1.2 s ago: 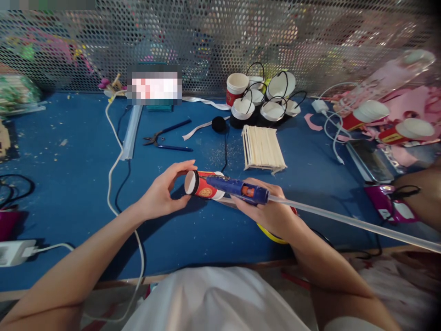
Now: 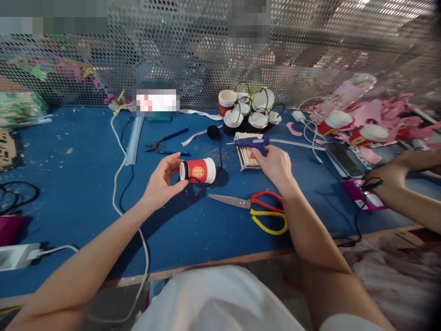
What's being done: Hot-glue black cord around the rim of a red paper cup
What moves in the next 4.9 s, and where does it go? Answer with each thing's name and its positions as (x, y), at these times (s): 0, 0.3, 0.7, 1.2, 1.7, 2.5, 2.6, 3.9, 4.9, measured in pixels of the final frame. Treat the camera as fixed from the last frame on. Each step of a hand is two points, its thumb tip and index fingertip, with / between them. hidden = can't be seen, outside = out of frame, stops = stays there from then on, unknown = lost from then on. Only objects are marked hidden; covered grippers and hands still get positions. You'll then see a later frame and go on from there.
red paper cup: (198, 171) (197, 171) (193, 170) (202, 182) (214, 197) (218, 203) (218, 203) (211, 207) (204, 202)
black cord: (220, 160) (220, 160) (204, 188) (216, 176) (217, 179) (215, 182) (216, 182) (214, 184) (208, 192)
left hand: (188, 182)/(181, 155) (188, 181)/(181, 154) (187, 180)/(176, 151) (193, 192)/(193, 163) (202, 204)/(205, 174) (201, 212)/(210, 180) (201, 212)/(209, 181) (200, 210)/(211, 181) (205, 210)/(207, 176)
right hand: (254, 149)/(260, 153) (245, 157)/(247, 154) (202, 193)/(202, 187) (220, 175)/(216, 178) (221, 175)/(216, 179) (215, 181)/(212, 187) (215, 182)/(212, 188) (213, 182)/(215, 186) (207, 190)/(208, 193)

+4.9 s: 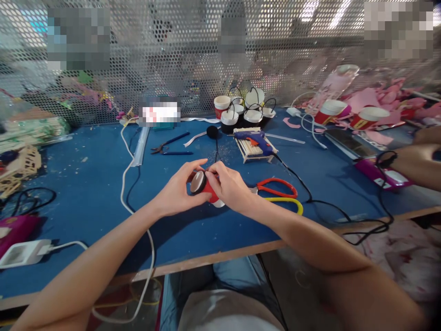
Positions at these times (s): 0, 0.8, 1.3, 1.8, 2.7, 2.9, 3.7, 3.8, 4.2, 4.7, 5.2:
red paper cup: (207, 188) (206, 191) (208, 190) (207, 175) (206, 174) (204, 176) (203, 176) (203, 176) stops
blue hot glue gun: (256, 140) (256, 140) (256, 140) (256, 139) (242, 161) (240, 167) (236, 177) (235, 178) (237, 178) (239, 177) (241, 171)
black cord: (209, 169) (206, 173) (208, 173) (215, 156) stops
left hand: (209, 194)/(208, 162) (203, 189)/(206, 165) (203, 188)/(203, 165) (199, 182)/(202, 155) (197, 182)/(194, 157) (197, 182)/(193, 158) (197, 183)/(193, 158) (197, 183)/(193, 158) (197, 184)/(194, 158) (195, 186)/(196, 158) (194, 189)/(198, 161)
right hand: (209, 174)/(211, 178) (207, 177)/(207, 181) (211, 173)/(209, 175) (261, 143)/(261, 143) (232, 172)/(235, 174) (232, 177)/(233, 180) (234, 184)/(234, 183) (234, 185)/(234, 185) (235, 185)/(237, 186) (236, 183)/(237, 187) (235, 181)/(235, 183)

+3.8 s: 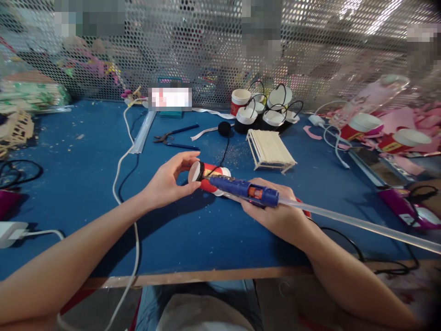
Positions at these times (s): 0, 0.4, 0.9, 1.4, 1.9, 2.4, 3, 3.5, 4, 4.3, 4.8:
blue hot glue gun: (247, 189) (248, 190) (252, 188) (256, 183) (255, 179) (256, 182) (250, 190) (250, 190) (256, 180) (254, 176) (256, 177)
left hand: (201, 185)/(200, 155) (200, 187)/(202, 156) (198, 189)/(204, 157) (195, 192)/(206, 160) (195, 193)/(206, 161) (196, 191)/(205, 158) (198, 188)/(200, 151) (197, 189)/(200, 151) (195, 191)/(203, 155) (195, 194)/(205, 156) (195, 189)/(201, 151)
right hand: (244, 196)/(244, 196) (244, 196)/(246, 198) (246, 195)/(247, 199) (246, 192)/(245, 195) (246, 190)/(243, 192) (245, 192)/(243, 193) (246, 197)/(246, 202) (245, 199)/(249, 205) (246, 193)/(244, 193) (245, 186)/(243, 189) (245, 188)/(246, 191)

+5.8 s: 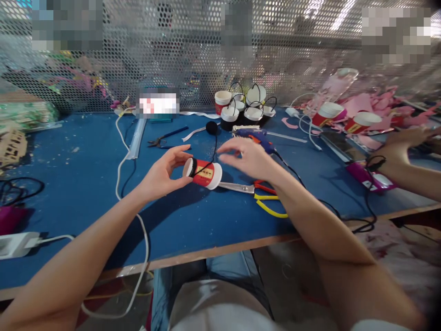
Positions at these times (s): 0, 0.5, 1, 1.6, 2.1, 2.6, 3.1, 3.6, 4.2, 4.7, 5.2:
red paper cup: (203, 173) (207, 191) (210, 191) (210, 190) (205, 193) (208, 193) (207, 192) (209, 193) (209, 196) (207, 184) (197, 172)
black cord: (214, 155) (211, 177) (212, 174) (208, 170) (203, 178) (207, 176) (206, 177) (206, 178) (204, 181) (206, 151) (206, 151)
left hand: (194, 180)/(192, 148) (195, 192)/(203, 165) (198, 196)/(207, 168) (198, 197)/(207, 167) (210, 197)/(205, 169) (207, 203)/(210, 167) (208, 206)/(211, 166) (208, 203)/(211, 167) (204, 195)/(205, 169) (197, 190)/(203, 162) (190, 180)/(196, 155)
right hand: (224, 155)/(222, 153) (212, 177)/(215, 179) (212, 174)/(216, 179) (208, 174)/(211, 177) (204, 177)/(208, 182) (207, 174)/(213, 179) (206, 175)/(209, 180) (205, 177)/(211, 182) (203, 179)/(209, 183) (230, 159)/(219, 162) (260, 141)/(261, 136)

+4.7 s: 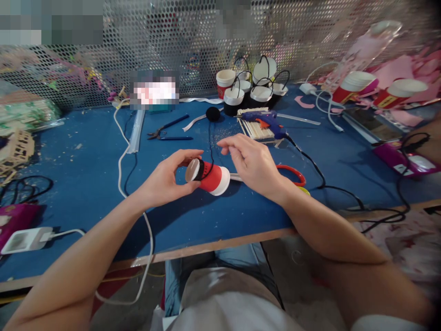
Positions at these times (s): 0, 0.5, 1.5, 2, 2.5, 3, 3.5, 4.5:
red paper cup: (208, 177) (198, 163) (201, 161) (200, 161) (199, 159) (199, 159) (199, 160) (201, 164)
blue hot glue gun: (264, 121) (262, 118) (244, 130) (237, 153) (234, 161) (235, 161) (234, 164) (241, 152)
left hand: (199, 183)/(203, 152) (191, 173)/(195, 145) (193, 170)/(189, 140) (193, 167)/(189, 141) (194, 167)/(188, 139) (194, 168)/(189, 138) (194, 168)/(188, 138) (190, 173)/(191, 139)
right hand: (232, 147)/(220, 152) (269, 125)/(269, 119) (242, 151)/(238, 150) (228, 164)/(234, 165) (226, 170)/(233, 168) (228, 171)/(235, 169) (228, 173)/(234, 171) (230, 164)/(230, 164)

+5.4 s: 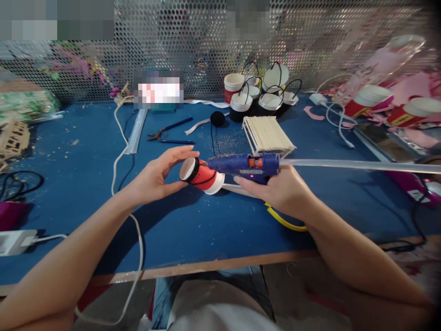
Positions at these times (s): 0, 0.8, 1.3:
blue hot glue gun: (248, 165) (247, 169) (239, 177)
right hand: (235, 174)/(234, 172) (233, 180)/(231, 175) (232, 187)/(237, 186)

